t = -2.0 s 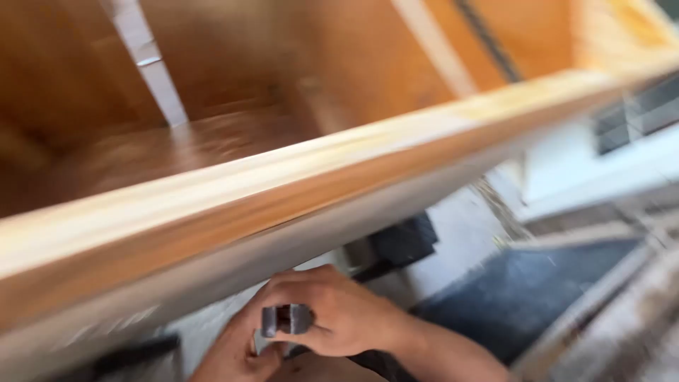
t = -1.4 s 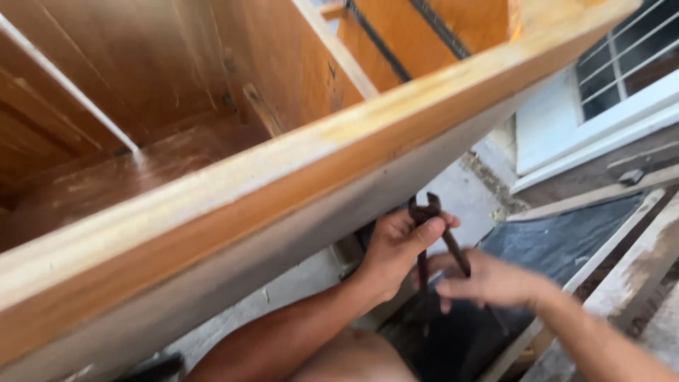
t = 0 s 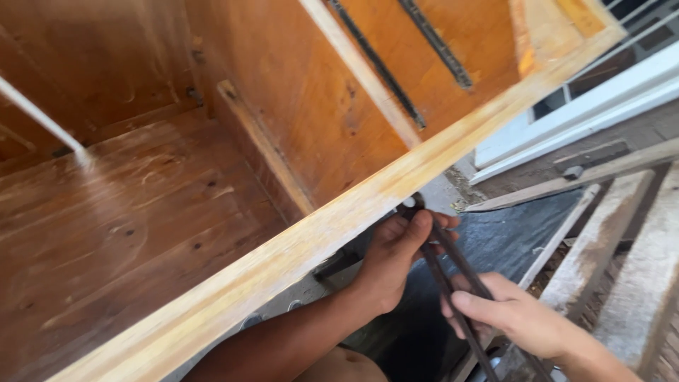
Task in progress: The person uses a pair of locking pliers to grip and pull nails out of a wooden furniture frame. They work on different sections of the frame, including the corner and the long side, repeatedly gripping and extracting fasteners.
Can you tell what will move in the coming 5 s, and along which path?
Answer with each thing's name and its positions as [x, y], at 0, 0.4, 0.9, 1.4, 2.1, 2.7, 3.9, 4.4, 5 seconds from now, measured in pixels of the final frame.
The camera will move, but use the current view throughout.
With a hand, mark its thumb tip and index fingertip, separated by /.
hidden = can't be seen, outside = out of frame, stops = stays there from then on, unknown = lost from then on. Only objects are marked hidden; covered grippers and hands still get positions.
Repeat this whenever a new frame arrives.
dark long-handled steel pincers: [452, 271] [458, 284] [532, 240] [586, 165] [581, 138] [575, 141] [596, 121] [594, 124] [574, 139]
left hand: [428, 214]/[445, 224] [443, 231]/[457, 241] [534, 203]/[527, 199] [596, 125]/[590, 128] [591, 105]/[584, 109] [593, 98]/[590, 105] [596, 85]/[595, 101] [599, 81]/[592, 104] [598, 86]/[586, 108]
right hand: [450, 298]/[449, 319] [447, 309]/[465, 334] [545, 277]/[519, 291] [605, 193]/[565, 205] [611, 172]/[568, 192] [604, 183]/[563, 196] unknown

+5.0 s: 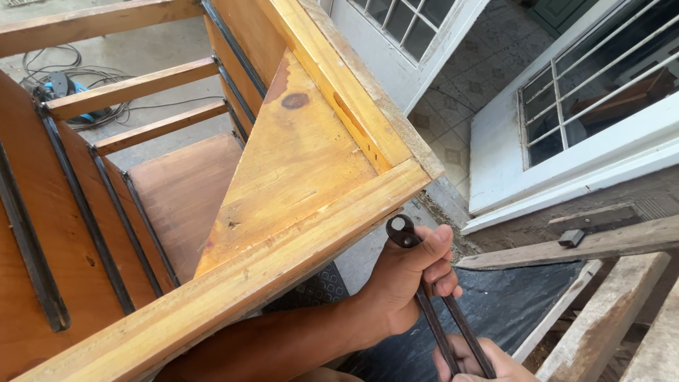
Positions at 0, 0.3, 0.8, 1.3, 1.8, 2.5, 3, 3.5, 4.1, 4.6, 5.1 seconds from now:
dark long-handled steel pincers: [435, 295] [434, 292] [434, 294] [440, 296] [443, 294] [440, 291] [432, 289] [426, 284] [422, 275] [418, 269] [412, 262]
left hand: [448, 229]/[437, 258] [448, 231]/[428, 258] [450, 234]/[426, 262] [456, 240]/[443, 259] [460, 239]/[445, 254] [461, 238]/[443, 253] [458, 245]/[435, 255] [457, 252]/[435, 258] [453, 253]/[431, 258] stops
right hand: [449, 365]/[446, 372] [447, 364]/[444, 369] [453, 362]/[443, 364] [459, 351]/[419, 342] [472, 355]/[435, 344] [455, 347]/[447, 347] [439, 338]/[430, 338] [429, 327]/[424, 323] [424, 312]/[419, 305] [420, 304]/[417, 287] [411, 292]/[410, 279]

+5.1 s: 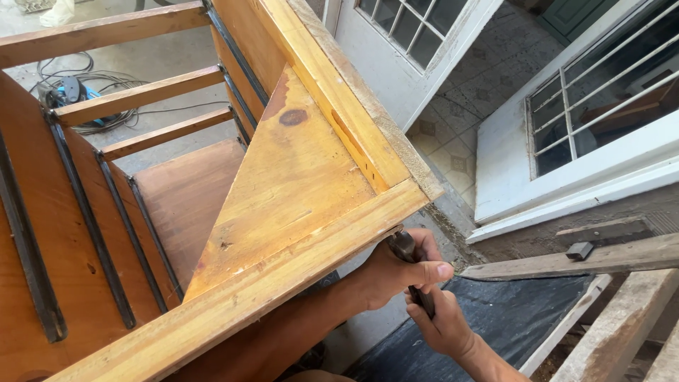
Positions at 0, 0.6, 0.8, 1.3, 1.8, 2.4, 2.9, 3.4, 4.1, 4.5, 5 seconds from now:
dark long-handled steel pincers: [413, 276] [414, 278] [413, 272] [419, 280] [433, 303] [438, 309] [444, 315] [430, 305] [411, 285] [404, 274] [419, 286]
left hand: [452, 270]/[431, 274] [451, 264]/[433, 268] [455, 278]/[446, 267] [457, 303]/[463, 296] [450, 280]/[447, 285] [452, 275]/[438, 286] [465, 262]/[435, 290] [457, 272]/[427, 287] [442, 279]/[412, 283] [437, 274]/[405, 279] [448, 270]/[427, 278]
right hand: [413, 305]/[411, 292] [409, 306]/[421, 321] [409, 296]/[411, 286] [421, 320]/[418, 282] [461, 356]/[427, 344] [465, 368]/[436, 345] outside [425, 359]/[457, 372] [399, 320]/[417, 333] [386, 300]/[405, 312] [422, 319]/[407, 318]

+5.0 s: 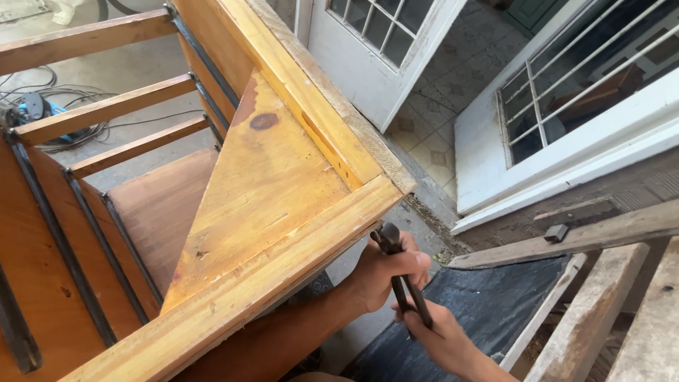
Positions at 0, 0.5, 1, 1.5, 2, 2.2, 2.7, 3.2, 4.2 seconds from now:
dark long-handled steel pincers: [403, 279] [421, 292] [428, 295] [433, 299] [407, 286] [401, 283] [394, 279] [390, 267] [418, 289]
left hand: [427, 261]/[408, 270] [434, 259]/[421, 269] [439, 256]/[415, 270] [448, 258]/[419, 274] [432, 269]/[405, 277] [428, 268]/[400, 277] [421, 273]/[392, 273] [412, 269]/[387, 272] [430, 260]/[415, 265]
right hand: [408, 311]/[395, 312] [446, 336]/[424, 330] [464, 353]/[453, 360] [468, 360]/[464, 377] [418, 324]/[425, 342] [407, 319]/[412, 340] [390, 308]/[397, 328] [378, 291]/[380, 297] [452, 333]/[429, 326]

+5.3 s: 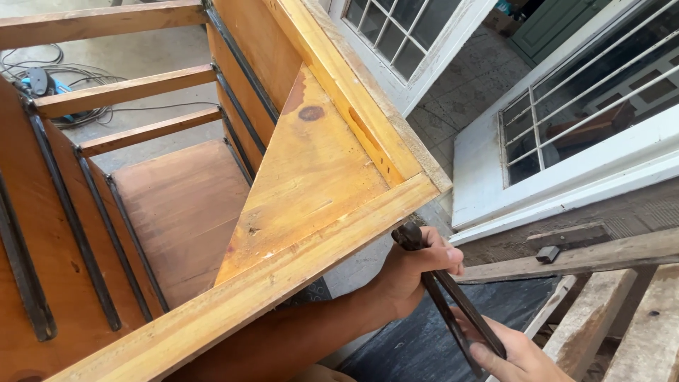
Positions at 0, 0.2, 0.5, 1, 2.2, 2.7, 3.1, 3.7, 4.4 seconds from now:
dark long-handled steel pincers: [441, 289] [447, 290] [455, 291] [450, 294] [420, 253] [422, 257] [431, 264] [449, 325] [486, 322]
left hand: [459, 256]/[436, 261] [466, 254]/[440, 260] [459, 263]/[443, 250] [453, 271]/[435, 260] [434, 258]/[447, 245] [433, 268]/[449, 272] [458, 280]/[463, 256] [423, 278]/[427, 243] [439, 310]/[449, 303]
right hand: [471, 338]/[452, 307] [473, 335]/[452, 308] [483, 333]/[475, 301] [474, 351]/[475, 312] [420, 262]/[426, 261] [424, 260]/[421, 244] [421, 283]/[421, 284] [449, 351]/[454, 380] [492, 356]/[479, 360]

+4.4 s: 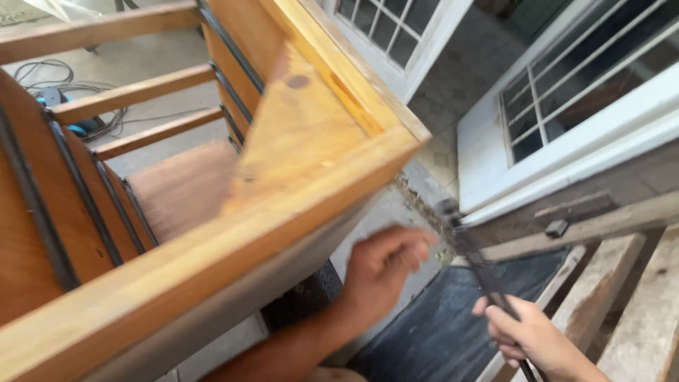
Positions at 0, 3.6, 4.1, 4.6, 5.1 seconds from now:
dark long-handled steel pincers: [484, 278] hidden outside outside outside
left hand: [423, 247]/[433, 243] outside outside outside outside

